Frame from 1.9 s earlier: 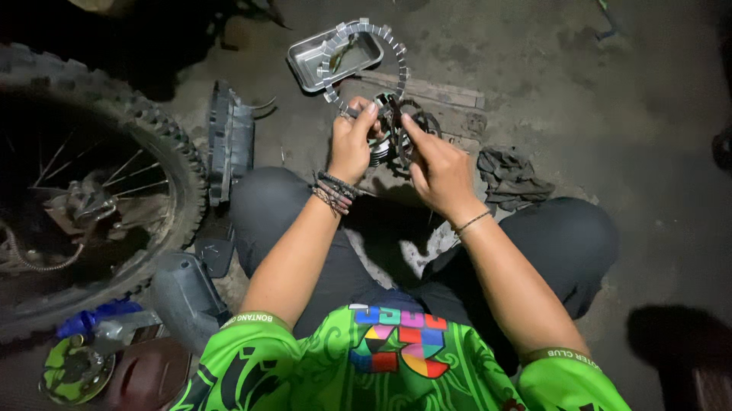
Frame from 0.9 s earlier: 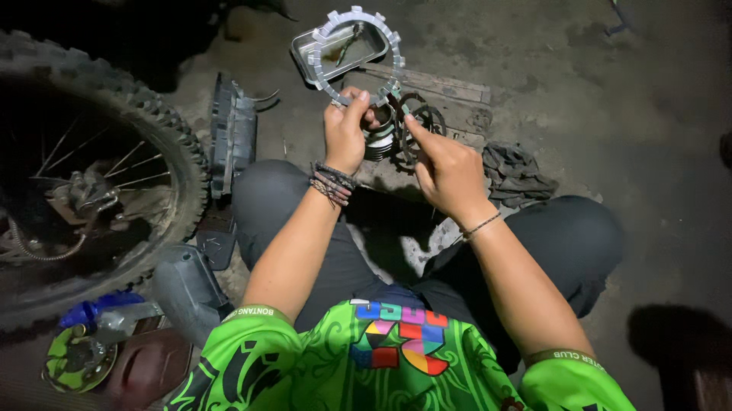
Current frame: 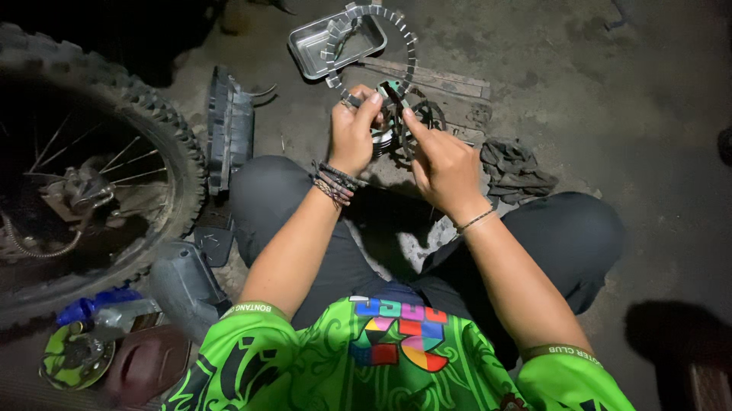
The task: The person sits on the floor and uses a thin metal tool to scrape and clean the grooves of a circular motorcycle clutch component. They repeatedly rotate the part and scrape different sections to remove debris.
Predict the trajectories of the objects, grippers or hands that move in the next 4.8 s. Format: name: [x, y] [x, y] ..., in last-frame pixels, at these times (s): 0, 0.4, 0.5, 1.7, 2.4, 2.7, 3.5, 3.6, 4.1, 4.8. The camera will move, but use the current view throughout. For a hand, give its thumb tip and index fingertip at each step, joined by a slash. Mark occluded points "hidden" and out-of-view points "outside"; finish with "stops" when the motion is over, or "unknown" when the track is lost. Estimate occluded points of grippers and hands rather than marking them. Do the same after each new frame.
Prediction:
toothed clutch friction plate ring: [371, 55] [370, 55] [369, 55] [376, 64] [390, 72] [379, 61] [358, 48] [360, 48] [376, 58] [392, 66]
left hand: [379, 94]/[382, 107] [379, 95]/[383, 107] [375, 94]/[378, 104] [383, 99]/[383, 109] [393, 107]/[395, 118] [387, 100]/[390, 109] [367, 87]/[369, 97] [369, 88]/[373, 99] [383, 97]/[386, 108] [397, 107]/[399, 117]

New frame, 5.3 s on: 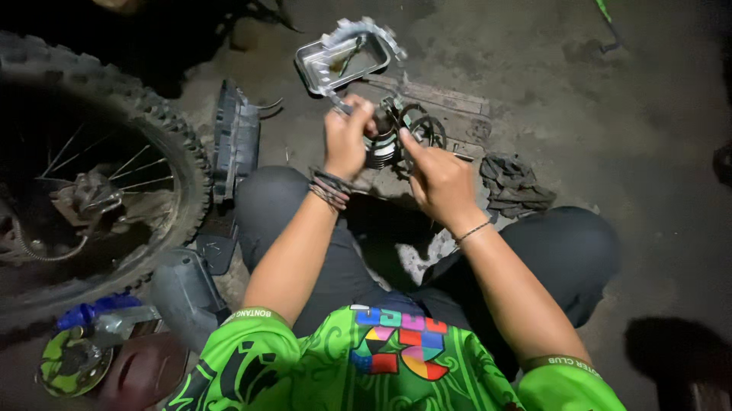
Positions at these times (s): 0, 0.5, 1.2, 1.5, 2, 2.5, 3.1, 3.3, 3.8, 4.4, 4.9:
toothed clutch friction plate ring: [361, 67] [364, 66] [379, 75] [389, 80] [397, 84] [353, 62] [368, 71] [388, 79] [395, 85] [372, 73] [359, 65]
thin rusty hacksaw blade: [398, 123] [401, 124] [402, 117] [403, 114] [405, 110] [401, 122] [399, 121] [403, 118] [406, 113] [397, 120] [398, 121]
left hand: [369, 102]/[371, 113] [371, 102]/[376, 111] [386, 112]/[389, 122] [393, 117]/[396, 127] [398, 119]/[400, 131] [359, 95]/[356, 105] [377, 105]/[379, 115] [391, 117]/[394, 127] [396, 121]/[399, 128] [376, 108]/[380, 117] [365, 101]/[366, 112]
right hand: [422, 165]/[404, 136] [419, 166]/[405, 132] [421, 162]/[407, 128] [423, 158]/[409, 125] [426, 155]/[411, 121] [422, 168]/[407, 130] [418, 165]/[402, 131] [420, 161]/[409, 125] [422, 156]/[410, 122] [417, 164]/[403, 132] [419, 170]/[404, 131]

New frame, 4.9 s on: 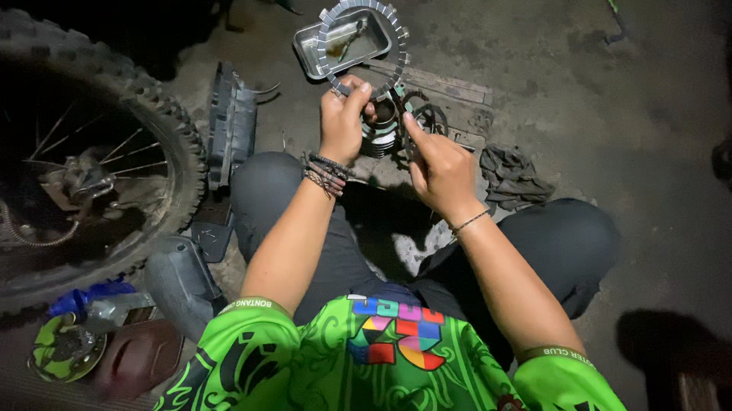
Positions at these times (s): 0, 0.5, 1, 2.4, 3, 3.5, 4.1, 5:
toothed clutch friction plate ring: [363, 48] [375, 55] [392, 61] [390, 68] [391, 65] [349, 42] [369, 50] [393, 64]
left hand: [368, 86]/[368, 98] [379, 91]/[380, 101] [394, 102]/[395, 112] [394, 105]/[394, 113] [393, 103]/[395, 114] [359, 79]/[361, 88] [375, 89]/[377, 100] [396, 102]/[398, 115]
right hand: [421, 159]/[408, 118] [418, 155]/[406, 118] [425, 148]/[410, 112] [421, 148]/[410, 113] [423, 147]/[410, 112] [420, 163]/[406, 124] [422, 155]/[407, 121] [426, 143]/[413, 109]

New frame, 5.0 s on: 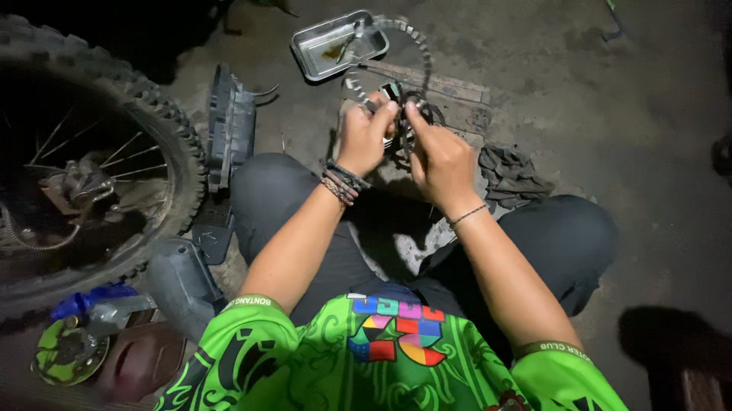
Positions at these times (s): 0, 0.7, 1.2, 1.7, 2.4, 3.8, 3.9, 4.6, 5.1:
toothed clutch friction plate ring: [388, 65] [333, 40] [363, 50] [375, 56] [368, 50] [380, 59] stops
thin rusty hacksaw blade: [404, 100] [396, 109] [396, 108] [399, 107] [435, 91] [412, 96] [418, 95] [418, 95] [405, 104]
left hand: [392, 102]/[394, 116] [343, 77]/[343, 89] [369, 88]/[374, 100] [379, 95]/[383, 107] [370, 90]/[371, 105] [385, 94]/[394, 102] [384, 93]/[394, 100] [384, 95]/[393, 105] [377, 93]/[382, 102]
right hand: [422, 142]/[407, 108] [418, 158]/[402, 120] [416, 152]/[401, 119] [418, 152]/[404, 117] [440, 147]/[443, 108] [429, 146]/[418, 105] [434, 144]/[425, 105] [436, 146]/[424, 105] [429, 144]/[410, 114]

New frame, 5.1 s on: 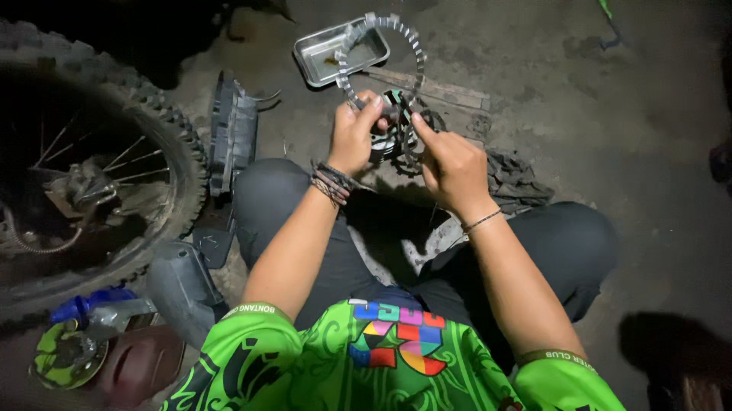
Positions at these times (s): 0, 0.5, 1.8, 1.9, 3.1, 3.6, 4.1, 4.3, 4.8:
toothed clutch friction plate ring: [381, 64] [345, 48] [413, 91] [411, 91] [387, 68] [392, 73] [403, 79] [403, 80] [409, 82]
thin rusty hacksaw blade: [408, 111] [400, 113] [449, 125] [449, 124] [448, 115] [451, 127] [445, 127] stops
left hand: [381, 99]/[386, 108] [347, 83]/[352, 95] [420, 127]/[419, 139] [417, 127]/[419, 137] [382, 106]/[379, 120] [384, 106]/[379, 122] [393, 111]/[384, 126] [391, 112]/[388, 121] [396, 115]/[390, 127]
right hand: [432, 150]/[413, 121] [427, 158]/[408, 123] [443, 127]/[466, 95] [443, 128]/[464, 97] [459, 129]/[450, 107] [472, 123]/[454, 124] [465, 123]/[445, 124] [469, 126]/[446, 123] [472, 133]/[444, 129]

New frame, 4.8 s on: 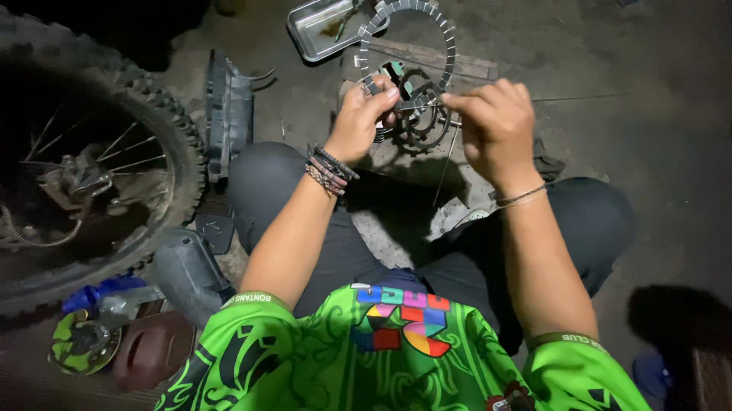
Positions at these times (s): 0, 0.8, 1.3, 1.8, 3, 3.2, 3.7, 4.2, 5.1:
toothed clutch friction plate ring: [407, 54] [392, 48] [402, 52] [408, 55] [397, 51] [398, 52] [406, 55] stops
left hand: [394, 91]/[388, 104] [380, 83]/[372, 98] [389, 88]/[380, 99] [396, 90]/[387, 108] [385, 84]/[374, 104] [385, 85]/[377, 103] [391, 87]/[389, 106] stops
right hand: [477, 107]/[446, 104] [471, 101]/[450, 105] [467, 102]/[446, 104] [455, 107]/[436, 107] [477, 97]/[460, 103] [468, 101]/[451, 105] [478, 100]/[453, 102] [479, 104]/[448, 106] [459, 106]/[440, 110]

